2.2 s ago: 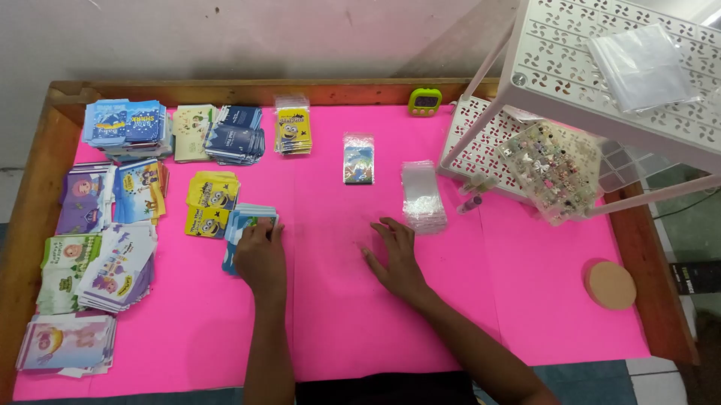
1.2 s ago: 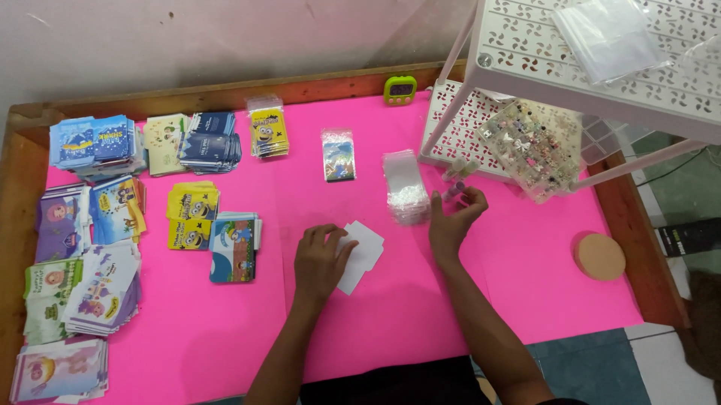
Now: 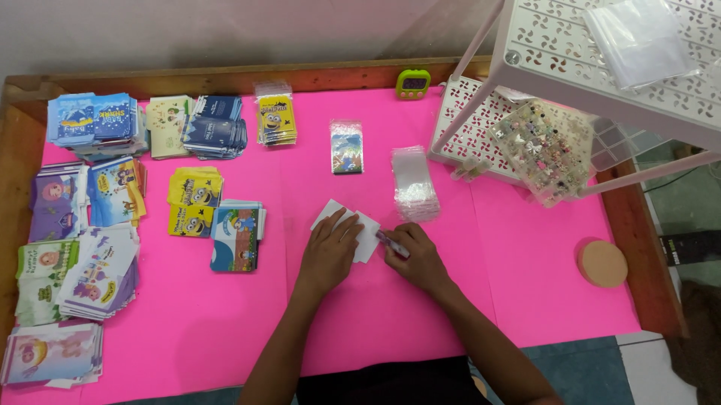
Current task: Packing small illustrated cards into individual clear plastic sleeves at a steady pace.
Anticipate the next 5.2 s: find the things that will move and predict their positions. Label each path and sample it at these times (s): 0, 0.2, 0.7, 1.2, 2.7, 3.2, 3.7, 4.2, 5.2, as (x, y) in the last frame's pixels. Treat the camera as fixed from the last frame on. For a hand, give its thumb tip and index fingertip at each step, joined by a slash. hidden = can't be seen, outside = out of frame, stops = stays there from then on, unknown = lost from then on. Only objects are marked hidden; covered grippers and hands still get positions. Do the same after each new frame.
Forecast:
small purple tube: (393, 244) (380, 265) (375, 224) (368, 220) (376, 225) (369, 221) (381, 260) (383, 262) (370, 221)
right hand: (389, 245)/(385, 235) (376, 267)/(369, 256) (373, 225)/(367, 214) (366, 222)/(362, 211) (372, 227)/(368, 215) (365, 223)/(361, 210) (377, 266)/(370, 252) (378, 265)/(370, 251) (365, 227)/(363, 213)

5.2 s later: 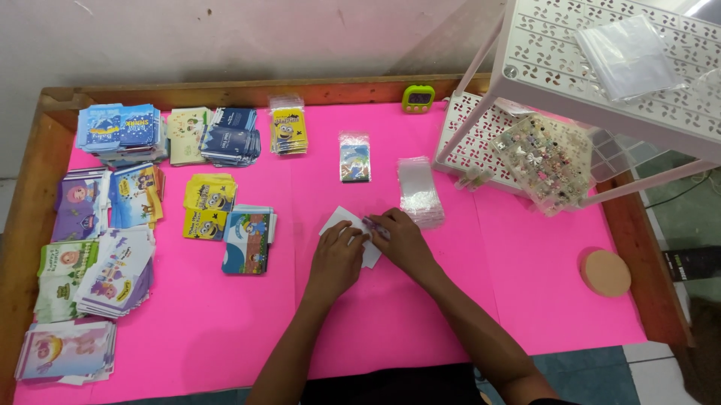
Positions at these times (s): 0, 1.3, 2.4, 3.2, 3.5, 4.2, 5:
small purple tube: (377, 227) (380, 228) (388, 263) (391, 235) (390, 236) (395, 252) (392, 245)
left hand: (360, 247)/(367, 238) (361, 248)/(365, 242) (361, 247)/(365, 241) (361, 248)/(365, 242) (360, 248)/(364, 242) (361, 247)/(365, 241) (361, 247)/(345, 230)
right hand: (372, 233)/(370, 219) (376, 233)/(373, 220) (382, 268)/(377, 255) (385, 241)/(383, 228) (386, 241)/(383, 227) (392, 258)/(388, 244) (389, 254)/(386, 240)

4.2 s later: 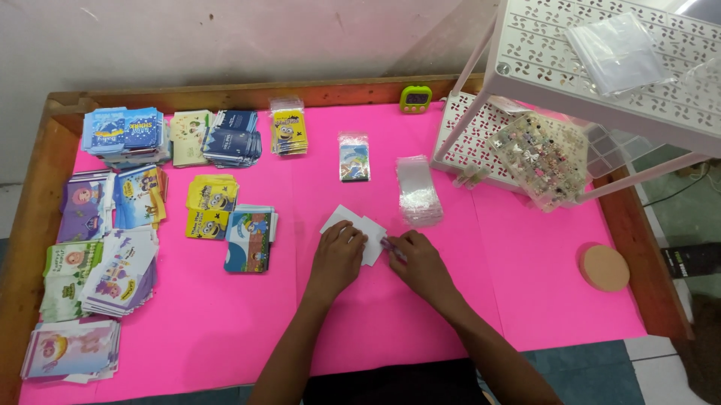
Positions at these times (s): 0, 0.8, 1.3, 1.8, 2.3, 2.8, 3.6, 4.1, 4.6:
small purple tube: (394, 250) (392, 243) (379, 226) (395, 242) (393, 252) (382, 229) (394, 240) (395, 252) (384, 230)
left hand: (361, 245)/(365, 239) (361, 245)/(345, 228) (362, 246)/(346, 228) (361, 245)/(356, 231) stops
right hand: (392, 255)/(388, 242) (388, 251)/(385, 238) (379, 232)/(374, 219) (390, 248)/(388, 236) (389, 259)/(386, 245) (379, 235)/(375, 222) (389, 248)/(389, 235) (391, 259)/(388, 246) (380, 237)/(379, 224)

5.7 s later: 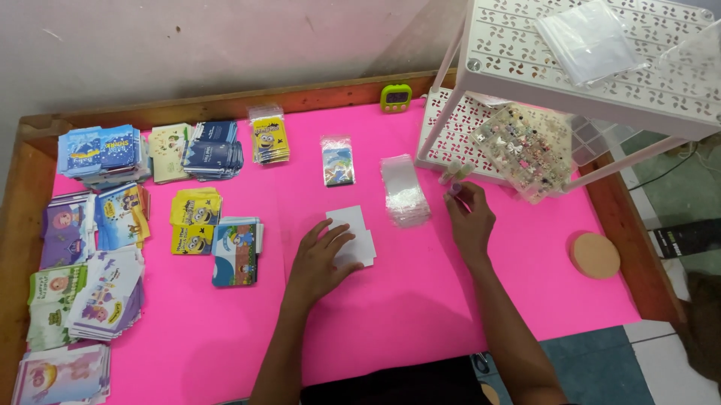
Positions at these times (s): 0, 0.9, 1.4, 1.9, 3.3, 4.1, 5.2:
blue cartoon card with white back: (350, 237) (351, 237) (348, 237) (347, 238) (348, 238) (348, 249) (346, 252)
left hand: (362, 263)/(352, 236) (355, 261)/(354, 242) (340, 267)/(349, 243) (337, 271)/(347, 244) (336, 270)/(348, 245) (353, 246)/(350, 238) (352, 244)/(350, 238)
right hand: (445, 197)/(459, 185) (367, 257)/(368, 261) (353, 267)/(360, 269) (348, 269)/(359, 269) (373, 260)/(381, 262) (369, 243)/(365, 225) (355, 227)/(359, 236)

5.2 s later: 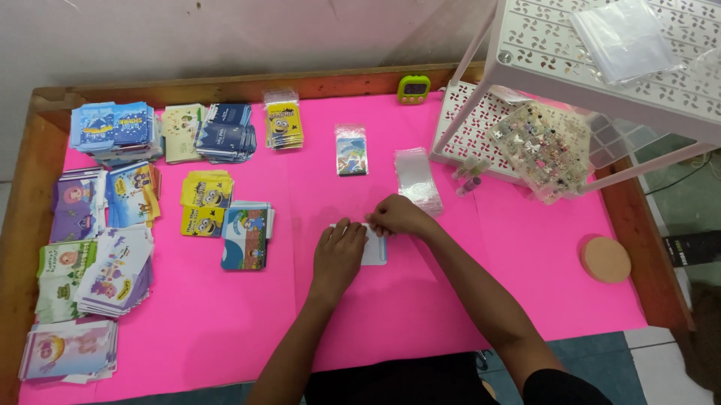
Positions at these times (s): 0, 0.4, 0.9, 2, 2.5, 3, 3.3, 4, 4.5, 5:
blue cartoon card with white back: (359, 244) (360, 244) (360, 244) (360, 244) (360, 244) (361, 245) (359, 245) (358, 244) (358, 244) (380, 189)
right hand: (369, 219)/(372, 229) (368, 225)/(373, 230) (386, 226)/(390, 230) (388, 228)/(393, 233) (370, 227)/(376, 232) (391, 224)/(399, 230) (382, 230)/(384, 226) (380, 233)/(384, 227) (380, 238)/(380, 227) (374, 218)/(376, 205)

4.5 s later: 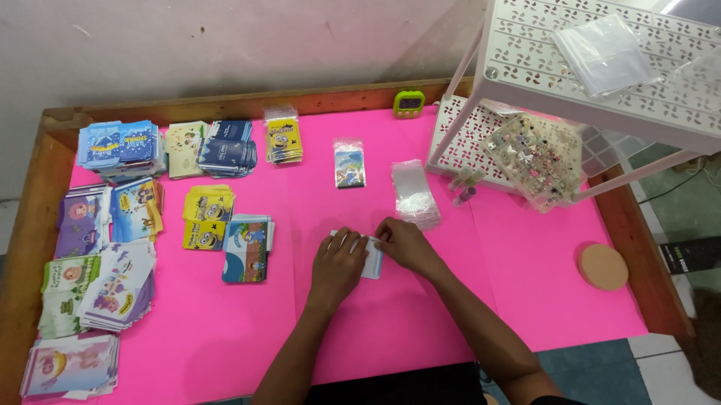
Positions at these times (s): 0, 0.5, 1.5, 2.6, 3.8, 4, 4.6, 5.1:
blue cartoon card with white back: (356, 254) (376, 200) (366, 205) (358, 216) (368, 248) (363, 256) (326, 237) (367, 240)
left hand: (365, 250)/(365, 238) (376, 247)/(367, 250) (354, 233)/(348, 221) (352, 226)/(354, 228) (366, 233)/(361, 226) (365, 234)/(361, 237) (311, 220)/(313, 224) (387, 260)/(378, 238)
right hand: (378, 248)/(378, 238) (372, 228)/(373, 215) (371, 218)/(367, 234) (390, 233)/(373, 206) (373, 234)/(368, 233) (367, 243)/(364, 245) (372, 248)/(373, 254) (380, 227)/(372, 237)

